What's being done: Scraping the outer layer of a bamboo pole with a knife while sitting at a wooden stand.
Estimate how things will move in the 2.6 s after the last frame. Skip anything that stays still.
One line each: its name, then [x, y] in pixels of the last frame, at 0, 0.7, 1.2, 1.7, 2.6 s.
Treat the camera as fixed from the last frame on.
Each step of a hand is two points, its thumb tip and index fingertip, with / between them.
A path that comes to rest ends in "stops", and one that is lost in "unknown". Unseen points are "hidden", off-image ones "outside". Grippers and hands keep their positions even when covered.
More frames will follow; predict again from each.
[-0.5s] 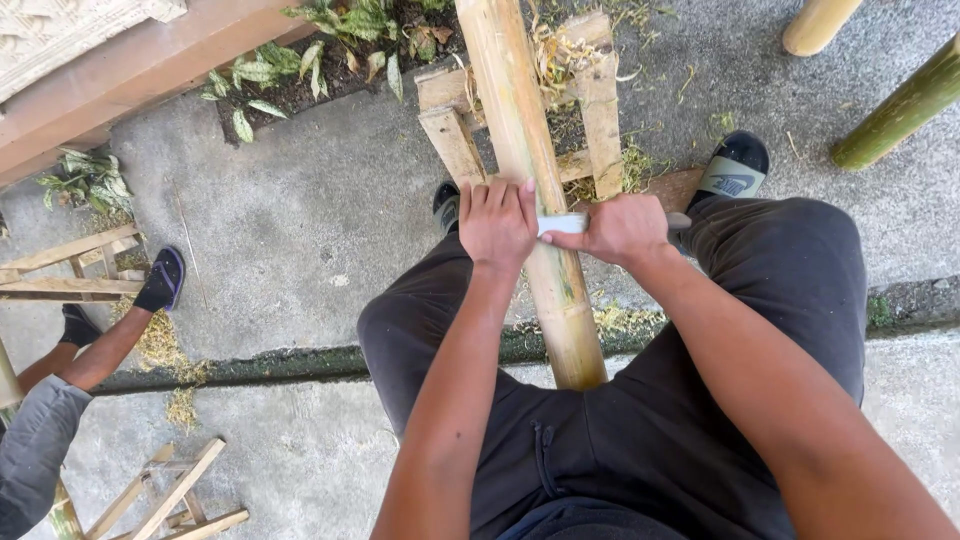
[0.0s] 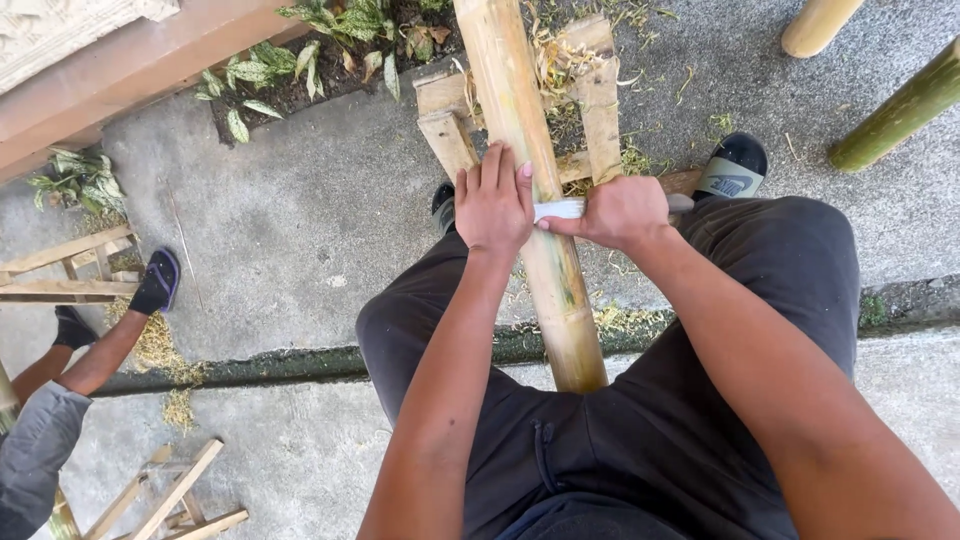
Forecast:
knife with steel blade: [574, 208] [570, 154] [559, 103] [554, 81] [537, 68]
left hand: [526, 165]/[506, 144] [517, 109]/[498, 92] [501, 50]/[485, 49] [496, 34]/[484, 39] outside
right hand: [544, 228]/[609, 221] [536, 175]/[607, 169] [522, 122]/[599, 116] [520, 109]/[598, 102] [505, 79]/[577, 94]

